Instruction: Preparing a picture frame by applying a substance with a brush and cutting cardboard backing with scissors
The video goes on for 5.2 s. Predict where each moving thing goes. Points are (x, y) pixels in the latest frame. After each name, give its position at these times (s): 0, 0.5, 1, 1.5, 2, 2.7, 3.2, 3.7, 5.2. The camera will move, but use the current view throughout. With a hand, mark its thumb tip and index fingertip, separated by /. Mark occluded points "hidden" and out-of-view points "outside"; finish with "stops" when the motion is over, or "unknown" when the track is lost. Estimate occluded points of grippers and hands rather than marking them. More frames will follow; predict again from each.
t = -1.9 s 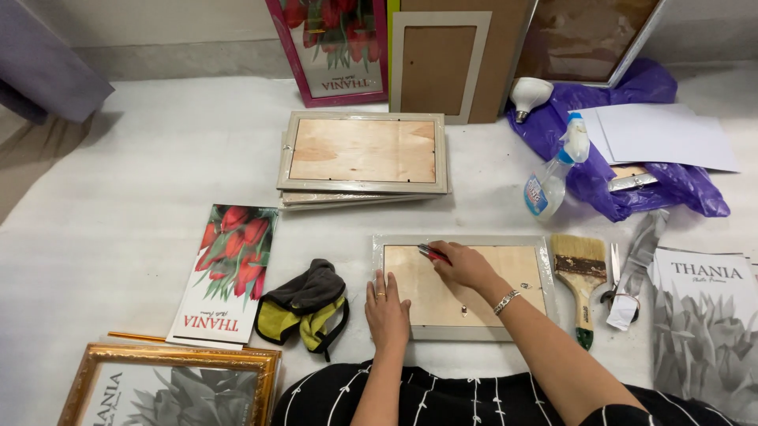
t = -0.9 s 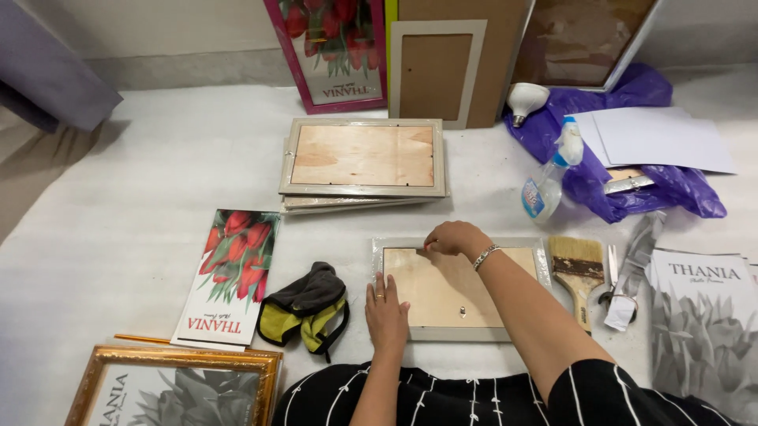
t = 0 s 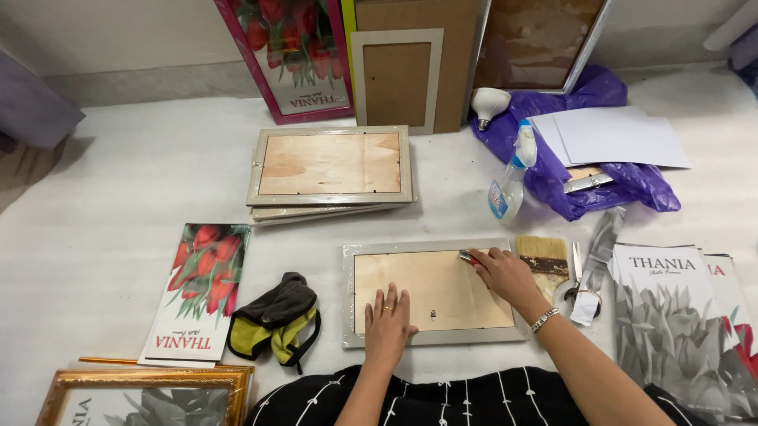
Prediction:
red utility knife: (470, 258) (468, 246) (509, 308) (498, 318) (512, 324) (562, 325) (545, 312) (532, 326) (534, 317)
right hand: (476, 266)/(474, 247) (471, 246)/(473, 245) (503, 301)/(508, 298) (495, 306)/(507, 296) (509, 303)/(511, 293) (562, 307)/(558, 302) (532, 315)/(541, 316) (529, 337)/(535, 322) (528, 299)/(531, 309)

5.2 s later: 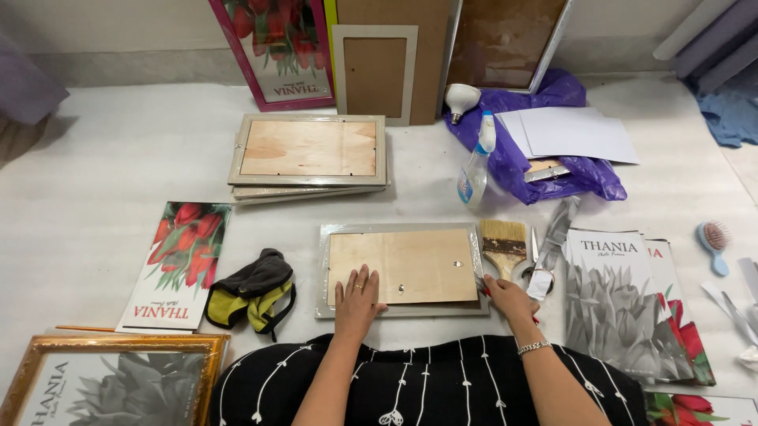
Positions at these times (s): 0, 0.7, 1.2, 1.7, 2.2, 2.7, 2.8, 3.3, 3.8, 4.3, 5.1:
red utility knife: (488, 290) (491, 298) (487, 292) (486, 292) (502, 269) (501, 290) (502, 289) (499, 295) (499, 295) (495, 293) (536, 243)
plywood backing board: (402, 267) (403, 252) (380, 228) (365, 199) stops
clear plastic film: hidden hidden (395, 270) (395, 270) (395, 270) (395, 270) (395, 270) (395, 270) (409, 272) (444, 273) (530, 268)
left hand: (385, 307)/(375, 273) (374, 292)/(383, 265) (346, 260)/(364, 239) (327, 194)/(341, 185) (338, 244)/(335, 211) (354, 304)/(342, 280) (355, 298)/(344, 277) (358, 301)/(348, 278) (373, 294)/(375, 289) (417, 295)/(413, 281) (534, 324)/(542, 302)
right hand: (485, 274)/(489, 286) (484, 257)/(491, 273) (486, 257)/(473, 257) (479, 258)/(467, 263) (497, 280)/(508, 267) (499, 293)/(510, 274) (503, 290)/(517, 272) (450, 295)/(463, 276) (427, 297)/(436, 263) (489, 296)/(511, 288) (531, 256)/(539, 242)

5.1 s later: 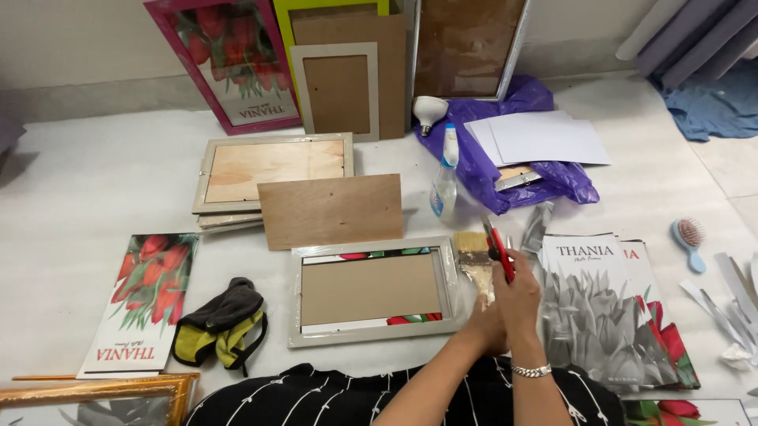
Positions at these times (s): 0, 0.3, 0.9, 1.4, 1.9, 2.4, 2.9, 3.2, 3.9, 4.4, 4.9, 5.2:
red utility knife: (501, 252) (481, 279) (472, 289) (461, 309) stops
clear plastic film: (493, 279) (498, 281) (494, 316) (494, 316) (494, 316) (494, 316) (494, 316) (494, 316) (494, 316) (494, 316) (494, 316) (532, 285)
cardboard insert with tulip-print edges: (370, 290) (370, 290) (370, 290) (370, 290) (368, 290) (381, 288) (410, 286) (411, 287) (429, 287) (441, 265) (347, 297) (346, 299)
left hand: (509, 334)/(516, 310) (475, 321)/(481, 314) (334, 316)/(329, 298) (322, 335)/(312, 312) (327, 332)/(315, 312) (328, 332)/(317, 311) (326, 333)/(315, 312) (324, 335)/(314, 313) (328, 335)/(313, 310) (342, 335)/(316, 311) (335, 324)/(335, 315) (334, 324)/(334, 316)
right hand: (496, 266)/(504, 251) (485, 293)/(489, 287) (477, 291)/(483, 284) (432, 311)/(441, 292) (433, 302)/(435, 303) (453, 305)/(454, 299) (488, 307)/(482, 293) (487, 303)/(484, 296) (493, 298)/(500, 298) (514, 282)/(516, 275) (473, 294)/(467, 292) (539, 298)/(533, 296)

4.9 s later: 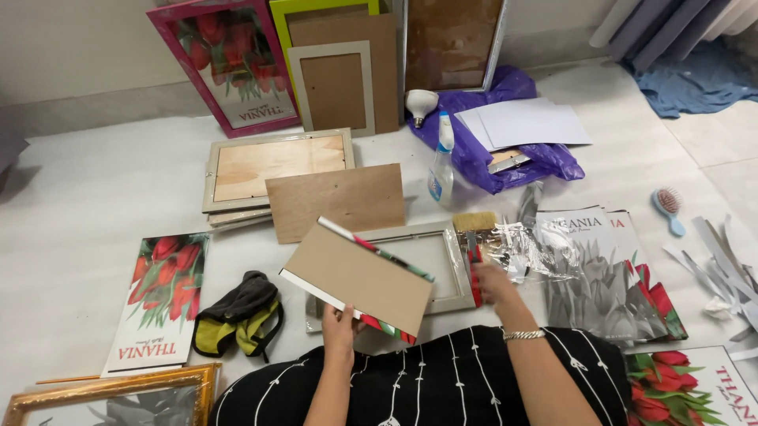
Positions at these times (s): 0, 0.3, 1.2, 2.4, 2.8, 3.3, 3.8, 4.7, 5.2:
clear plastic film: (533, 250) (531, 248) (490, 253) stops
black-handled scissors: (512, 252) (512, 252) (512, 252) (561, 257) (521, 286) (521, 286) (534, 295) (416, 299) (359, 299)
gray printed paper strips: (528, 222) (528, 222) (522, 230) (543, 244) (522, 253) (526, 258) (523, 264) stops
left hand: (349, 306)/(347, 298) (348, 305)/(347, 299) (352, 307)/(350, 298) (356, 305)/(354, 296) (357, 307)/(355, 297) (359, 305)/(349, 295) (357, 303)/(359, 296) (362, 306)/(362, 287) (361, 305)/(356, 293)
right hand: (476, 269)/(470, 268) (536, 271)/(530, 269) (536, 269)/(545, 267) (580, 240)/(578, 244) (553, 276)/(555, 280) (547, 286)/(542, 278) (528, 285)/(530, 297) (417, 290)/(408, 283) (379, 313)/(377, 304)

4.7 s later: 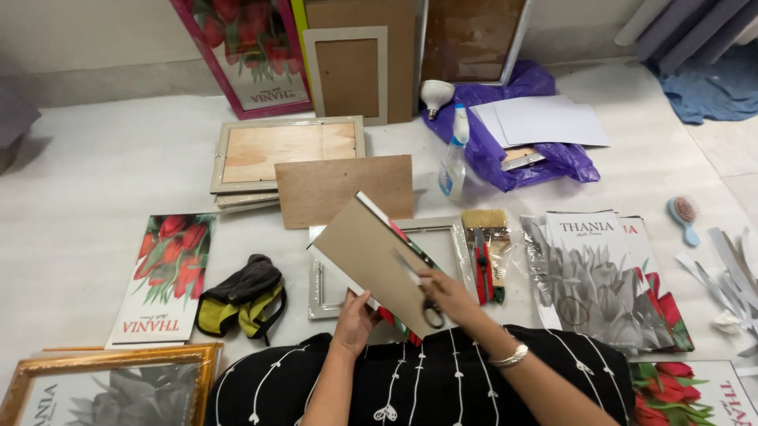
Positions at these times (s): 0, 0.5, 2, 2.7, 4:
cardboard insert with tulip-print edges: (375, 260) (372, 264) (374, 264) (297, 241) (326, 246)
black-handled scissors: (422, 291) (366, 288) (456, 284) (439, 299) (437, 305)
left hand: (368, 295)/(368, 276) (366, 294)/(361, 282) (362, 296)/(358, 276) (299, 282)/(295, 265) (323, 287)/(316, 264)
right hand: (423, 283)/(415, 275) (385, 303)/(383, 294) (440, 290)/(450, 272) (441, 317)/(425, 309) (435, 322)/(423, 310)

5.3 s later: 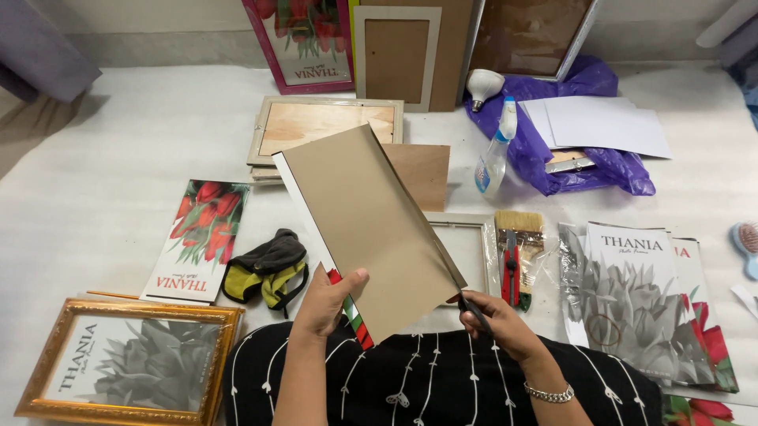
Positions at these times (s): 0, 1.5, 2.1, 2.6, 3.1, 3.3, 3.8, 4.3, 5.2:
cardboard insert with tulip-print edges: (368, 231) (377, 241) (390, 246) (390, 247) (403, 258) (400, 258) (411, 266) (409, 265) (417, 253)
black-handled scissors: (464, 302) (469, 299) (473, 296) (472, 296) (475, 291) (473, 291) (480, 290) (474, 292) (484, 286)
left hand: (361, 276)/(359, 256) (370, 286)/(367, 263) (383, 296)/(377, 267) (381, 296)/(374, 269) (389, 304)/(387, 284) (389, 302)/(384, 283) (396, 312)/(396, 291) (391, 311)/(393, 290) (390, 298)/(396, 295)
right hand: (464, 318)/(455, 296) (465, 312)/(466, 299) (471, 305)/(472, 278) (470, 309)/(468, 280) (475, 308)/(462, 281) (472, 305)/(465, 279) (473, 303)/(466, 283) (470, 303)/(467, 283) (482, 289)/(465, 288)

